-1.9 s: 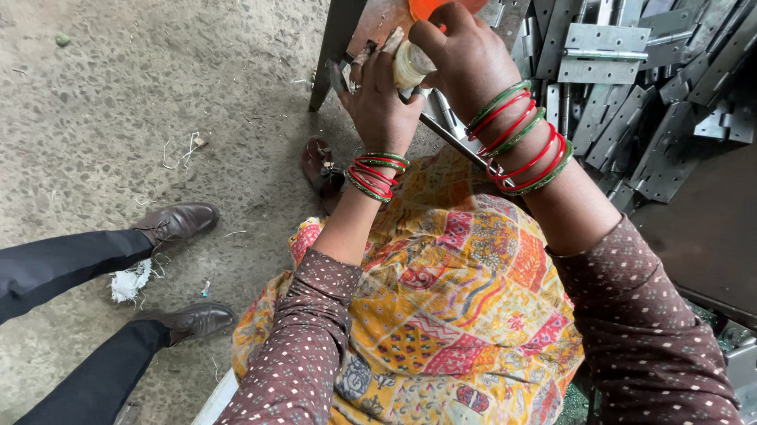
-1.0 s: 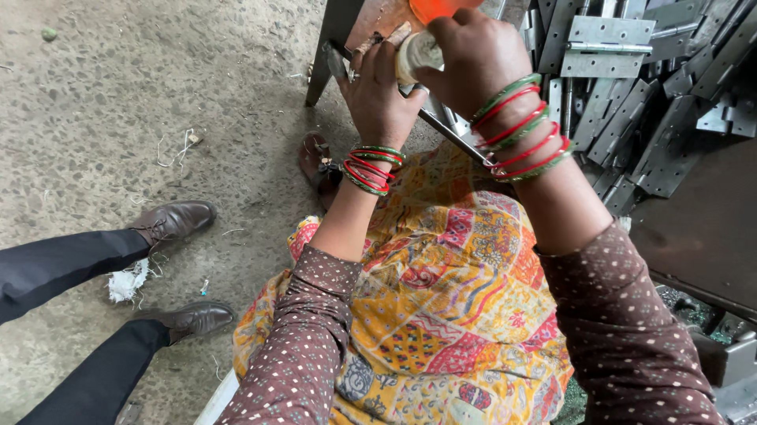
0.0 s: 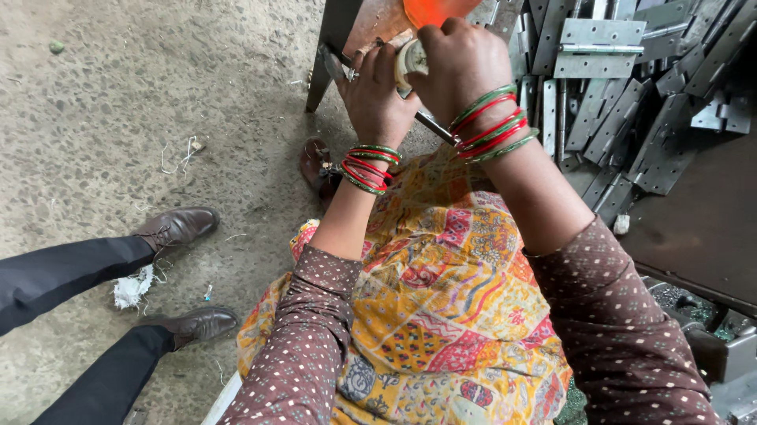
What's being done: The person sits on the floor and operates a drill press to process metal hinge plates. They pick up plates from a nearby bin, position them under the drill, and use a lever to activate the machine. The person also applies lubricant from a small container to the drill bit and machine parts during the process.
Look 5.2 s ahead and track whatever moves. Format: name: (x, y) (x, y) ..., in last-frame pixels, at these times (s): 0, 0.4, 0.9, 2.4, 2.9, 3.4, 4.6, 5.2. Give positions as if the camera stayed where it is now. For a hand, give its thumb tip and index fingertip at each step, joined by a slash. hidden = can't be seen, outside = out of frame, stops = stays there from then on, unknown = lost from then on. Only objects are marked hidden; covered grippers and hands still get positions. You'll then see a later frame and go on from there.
small white plastic bottle: (410, 66) (443, 70) outside outside hidden hidden outside outside
steel hinge plate: hidden hidden hidden hidden hidden hidden outside (735, 409)
bent metal drill press lever: hidden hidden outside outside outside outside (635, 411) (625, 410)
left hand: (416, 82)/(391, 50) (423, 92)/(401, 49) (486, 211)/(517, 163) (509, 267)/(532, 235) (528, 269)/(550, 236) (584, 95)/(630, 53) outside (685, 421)/(720, 395)
right hand: (417, 81)/(431, 49) (449, 87)/(471, 44) outside (671, 411)/outside (528, 385)/(550, 367) (545, 406)/(556, 400) (605, 413)/(608, 421) (594, 406)/(606, 415)

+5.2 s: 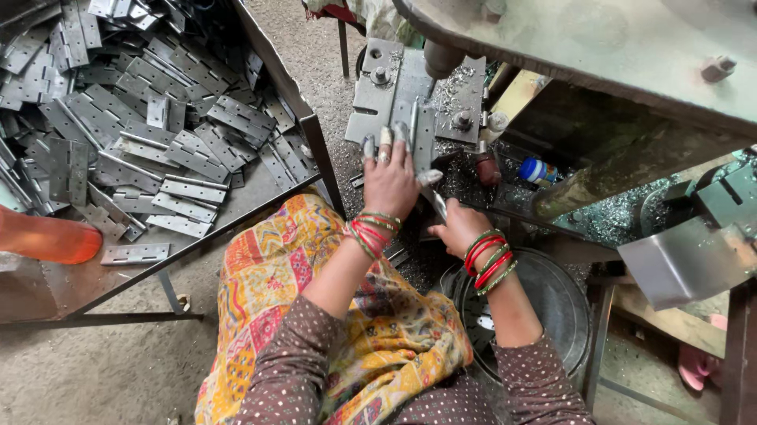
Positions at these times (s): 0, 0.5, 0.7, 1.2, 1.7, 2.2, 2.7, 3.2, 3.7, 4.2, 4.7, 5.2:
steel hinge plate: (414, 133) (417, 119) (416, 118) (420, 103) (423, 90) (422, 81) (422, 73) (422, 141) (397, 119) (417, 120) (420, 120) (416, 125)
bent metal drill press lever: (439, 205) (438, 207) (428, 228) (434, 224) (436, 220) (434, 223) (431, 228) (436, 220) (433, 222) (434, 222) (430, 228) (447, 238)
left hand: (426, 172)/(402, 142) (415, 151)/(407, 134) (413, 151)/(406, 132) (414, 131)/(409, 114) (417, 121)/(414, 113) (415, 112)/(413, 111) (411, 104)/(411, 103) (408, 159)/(410, 145) (407, 133)/(396, 112) (420, 155)/(410, 142) (419, 150)/(408, 141) (385, 220)/(380, 201)
right hand: (432, 231)/(453, 218) (440, 233)/(456, 224) (428, 247)/(442, 238) (435, 247)/(448, 246) (435, 248)/(450, 243) (433, 248)/(449, 243) (429, 249)/(444, 240) (432, 245)/(451, 239) (431, 245)/(450, 241) (431, 247)/(448, 243) (428, 247)/(442, 241) (373, 295)/(380, 265)

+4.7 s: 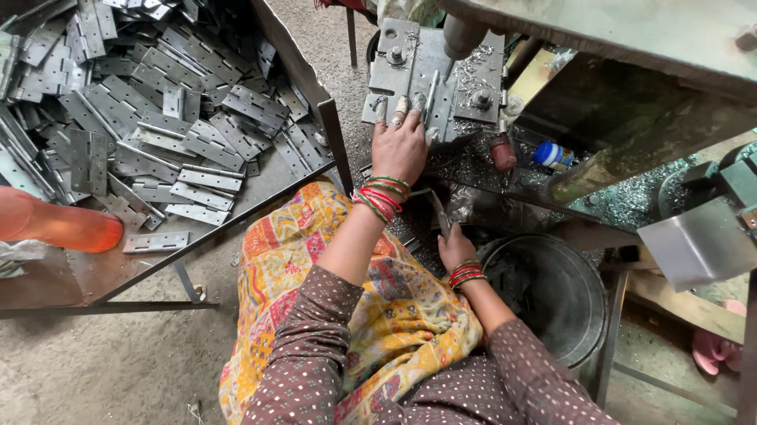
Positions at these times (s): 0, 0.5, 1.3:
bent metal drill press lever: (441, 216) (459, 226) (459, 226)
left hand: (430, 136)/(418, 126) (396, 208)/(391, 188) (392, 215)/(387, 200)
right hand: (439, 235)/(453, 229) (385, 283)/(392, 254) (375, 282)/(389, 254)

